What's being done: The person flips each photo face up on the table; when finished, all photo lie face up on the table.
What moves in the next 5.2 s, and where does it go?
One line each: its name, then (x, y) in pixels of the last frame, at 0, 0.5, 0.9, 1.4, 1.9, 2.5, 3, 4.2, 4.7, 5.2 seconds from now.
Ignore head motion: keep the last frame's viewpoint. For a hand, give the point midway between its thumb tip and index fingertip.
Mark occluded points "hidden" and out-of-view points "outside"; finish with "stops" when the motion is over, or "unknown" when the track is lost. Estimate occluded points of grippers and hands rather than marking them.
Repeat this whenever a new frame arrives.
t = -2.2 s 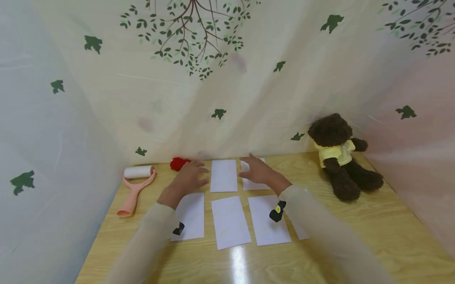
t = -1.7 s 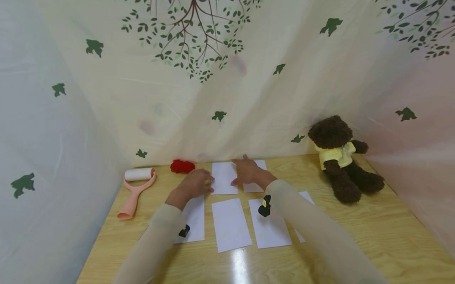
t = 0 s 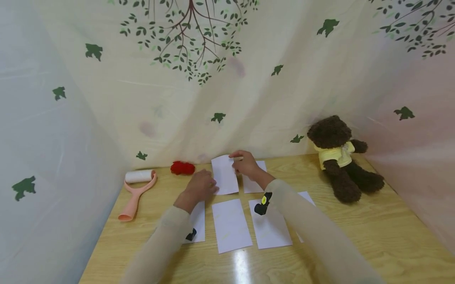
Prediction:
blue sunset landscape photo: (255, 177) (255, 177) (255, 177) (255, 177) (255, 177) (255, 177) (255, 177) (256, 175) (257, 169) (256, 162)
left hand: (217, 189) (228, 186) (225, 182) (213, 180) (208, 190) (205, 189) (230, 185) (245, 186) (250, 179) (262, 171)
right hand: (231, 162) (229, 157) (229, 151) (229, 158) (223, 163) (253, 165) (256, 172) (262, 157) (267, 154) (263, 150)

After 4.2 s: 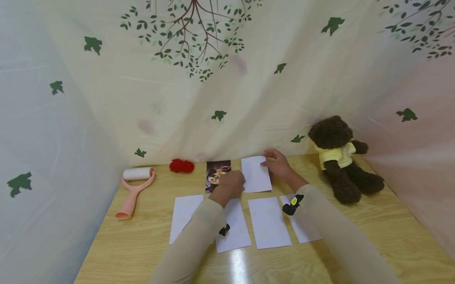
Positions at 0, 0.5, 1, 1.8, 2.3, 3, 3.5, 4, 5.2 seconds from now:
blue sunset landscape photo: (256, 174) (257, 169) (257, 161) (257, 173) stops
left hand: (245, 185) (250, 179) (262, 170) (250, 179) (235, 179) (186, 214) (180, 231) (182, 236) (195, 216)
right hand: (263, 157) (268, 154) (264, 149) (251, 167) (250, 172) (238, 198) (215, 200) (205, 209) (201, 192)

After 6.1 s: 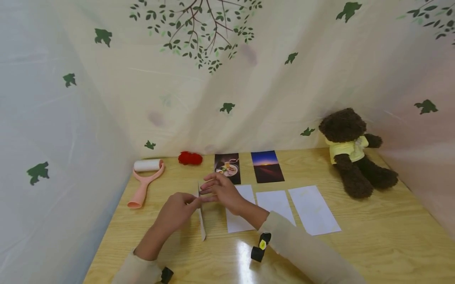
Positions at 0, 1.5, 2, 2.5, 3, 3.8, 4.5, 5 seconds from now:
left hand: (201, 204) (217, 213) (231, 219) (230, 219) (230, 219) (245, 205) (221, 207) (218, 214)
right hand: (208, 183) (243, 185) (246, 194) (246, 190) (249, 181) (247, 177) (240, 189) (236, 191)

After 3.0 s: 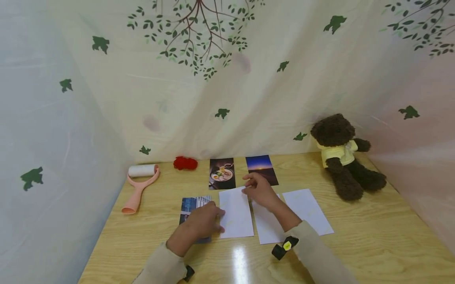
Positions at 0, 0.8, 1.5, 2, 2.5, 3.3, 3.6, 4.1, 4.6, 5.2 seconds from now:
steak plate photo: (236, 212) (233, 212) (228, 217) (230, 218) (230, 214) stops
pink sky silhouettes photo: (269, 222) (269, 222) (269, 222) (269, 222) (269, 222) (269, 222) (271, 212) (271, 213) (269, 213) (269, 207)
left hand: (225, 222) (240, 208) (216, 211) (214, 218) (221, 219) (261, 225) (260, 228) (259, 229) (259, 229) (274, 209)
right hand: (244, 185) (242, 180) (235, 192) (231, 195) (251, 191) (274, 201) (274, 199) (273, 197) (273, 188) (273, 177)

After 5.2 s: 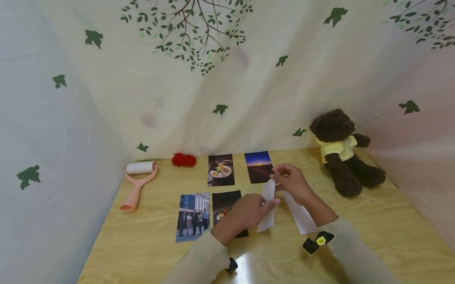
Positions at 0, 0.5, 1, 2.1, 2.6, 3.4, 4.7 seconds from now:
left hand: (273, 206) (259, 202) (251, 212) (256, 214) (298, 224) (299, 230) (297, 206)
right hand: (272, 173) (266, 185) (263, 200) (296, 187) (305, 190) (305, 187) (291, 187)

